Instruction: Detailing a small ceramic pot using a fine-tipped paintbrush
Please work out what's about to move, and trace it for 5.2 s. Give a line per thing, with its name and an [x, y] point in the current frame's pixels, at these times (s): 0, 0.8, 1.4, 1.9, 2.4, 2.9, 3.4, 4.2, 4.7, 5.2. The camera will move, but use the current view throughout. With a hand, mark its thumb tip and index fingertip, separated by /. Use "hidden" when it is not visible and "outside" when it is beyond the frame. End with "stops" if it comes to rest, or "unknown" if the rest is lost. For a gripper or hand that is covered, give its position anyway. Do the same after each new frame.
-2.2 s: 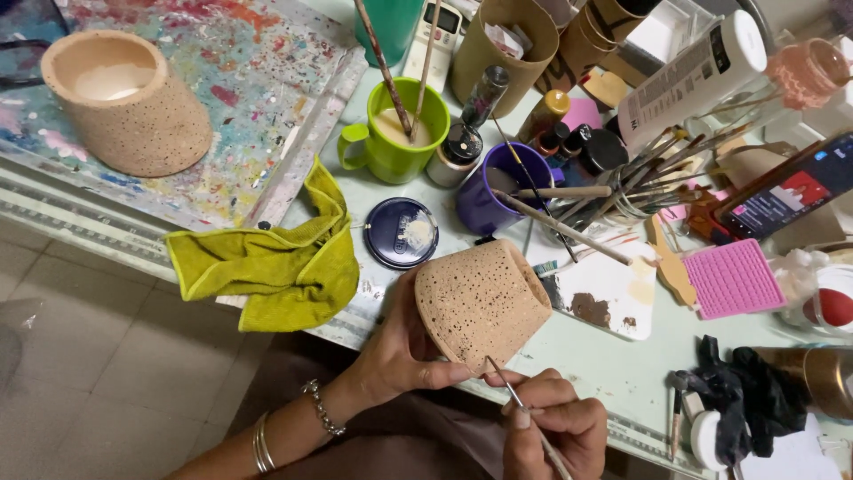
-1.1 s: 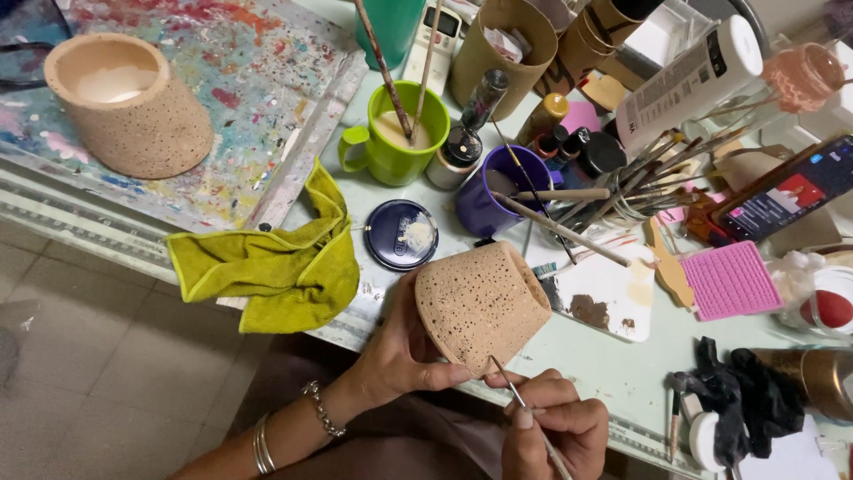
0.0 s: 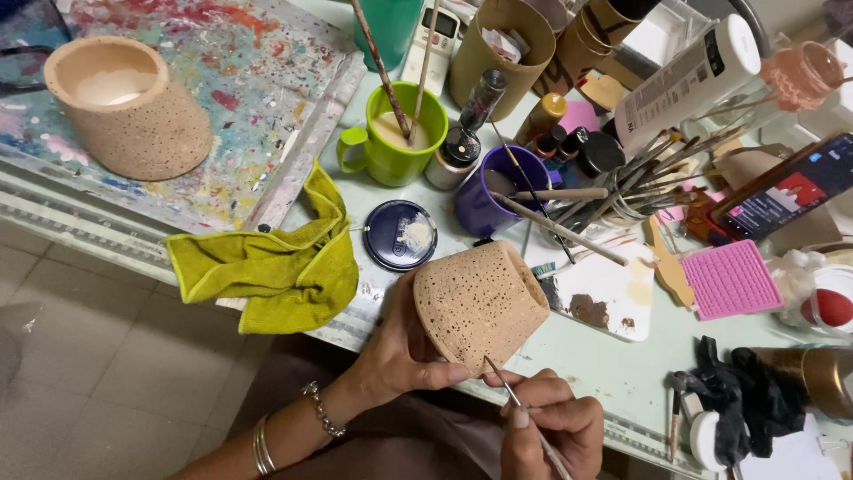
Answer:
left hand: [461, 372]/[432, 268] [459, 373]/[433, 269] [458, 375]/[432, 267] [451, 357]/[436, 266] stops

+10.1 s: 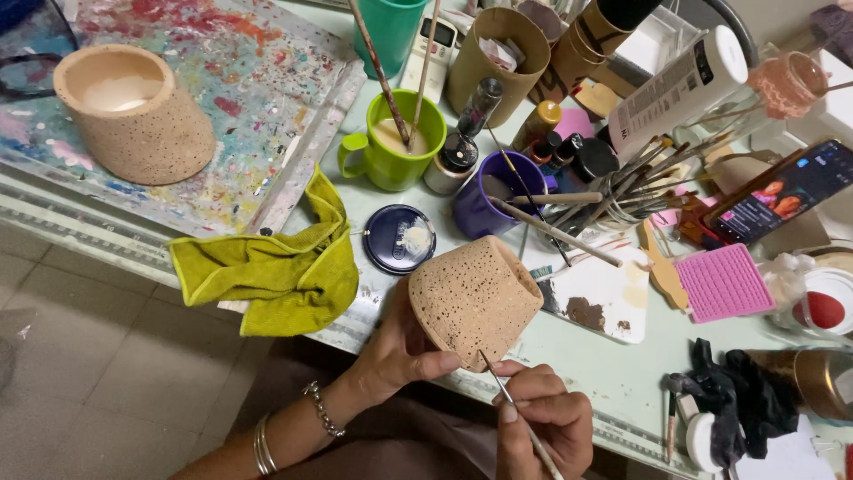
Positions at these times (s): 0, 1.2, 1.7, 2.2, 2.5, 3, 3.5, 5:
fine-tipped paintbrush: [532, 435] [534, 428] [536, 430] [541, 431] [541, 432] [544, 432] [543, 432] [582, 384]
left hand: [451, 361]/[440, 273] [449, 364]/[437, 274] [450, 364]/[439, 275] [451, 364]/[437, 275] [450, 363]/[438, 274] [451, 363]/[441, 275] [450, 363]/[437, 274] [431, 360]/[450, 306]
right hand: [511, 408]/[523, 418] [516, 403]/[526, 412] [517, 400]/[528, 412] [524, 401]/[535, 413] [522, 403]/[535, 415] [528, 405]/[541, 413] [524, 401]/[537, 413] [481, 416]/[575, 332]

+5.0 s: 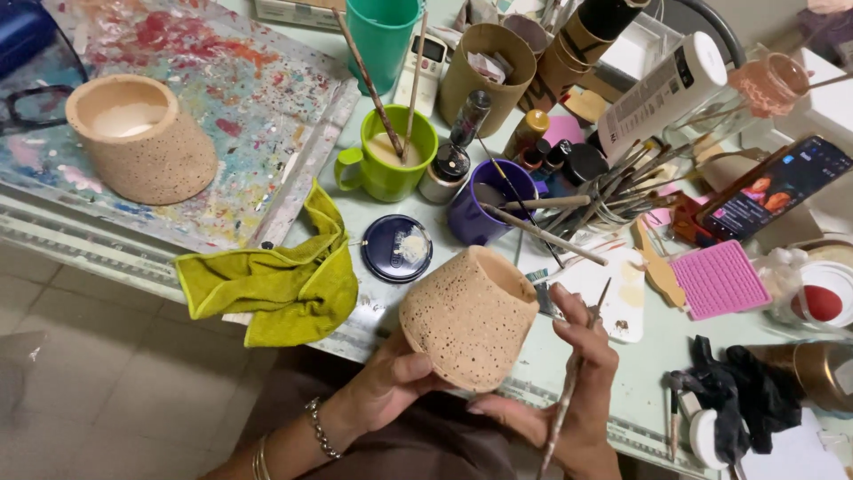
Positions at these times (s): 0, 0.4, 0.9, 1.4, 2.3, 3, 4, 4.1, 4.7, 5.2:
speckled beige ceramic pot: [468, 319] [500, 347] [487, 386] [448, 300] [461, 291] [454, 293] stops
fine-tipped paintbrush: [570, 380] [609, 389] [584, 391] [660, 414] [639, 409] [519, 412] [519, 400] [522, 399] [529, 399] [516, 404]
left hand: [426, 363]/[445, 311] [430, 398]/[418, 300] [489, 367]/[433, 367] [398, 328]/[418, 285] [446, 347]/[455, 303] [444, 347]/[461, 323] [446, 351]/[465, 331] [447, 350]/[464, 326] [446, 351]/[464, 327] [446, 352]/[464, 336]
right hand: [475, 416]/[561, 329] [526, 424]/[581, 344] [525, 442]/[527, 339] [637, 364]/[639, 352] [615, 362]/[620, 353] [506, 389]/[514, 399] [498, 373]/[513, 378] [504, 378]/[521, 382] [513, 389]/[524, 385] [502, 384]/[513, 397]

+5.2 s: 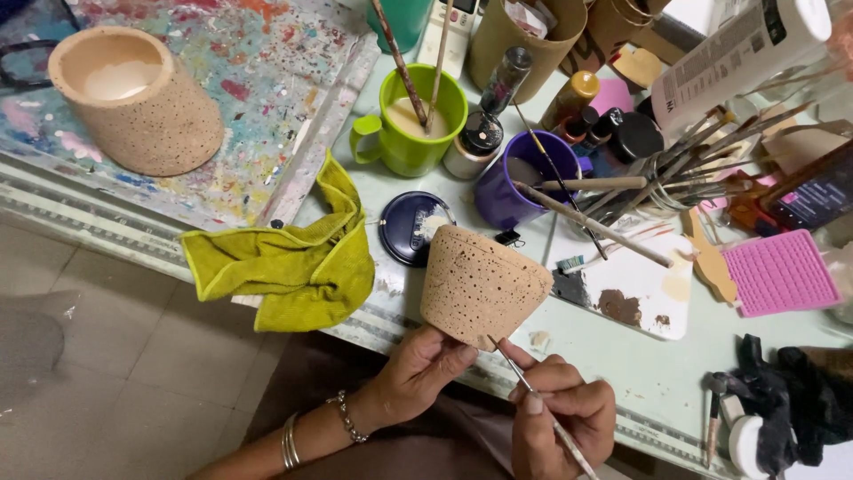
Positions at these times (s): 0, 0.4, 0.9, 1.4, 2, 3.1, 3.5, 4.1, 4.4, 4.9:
right hand: [537, 398]/[548, 412] [524, 399]/[540, 416] [523, 398]/[537, 417] [526, 402]/[539, 420] [521, 401]/[533, 419] [518, 404]/[535, 426] [523, 407]/[535, 429] [532, 404]/[539, 421] [529, 405]/[540, 420] [522, 401]/[532, 417]

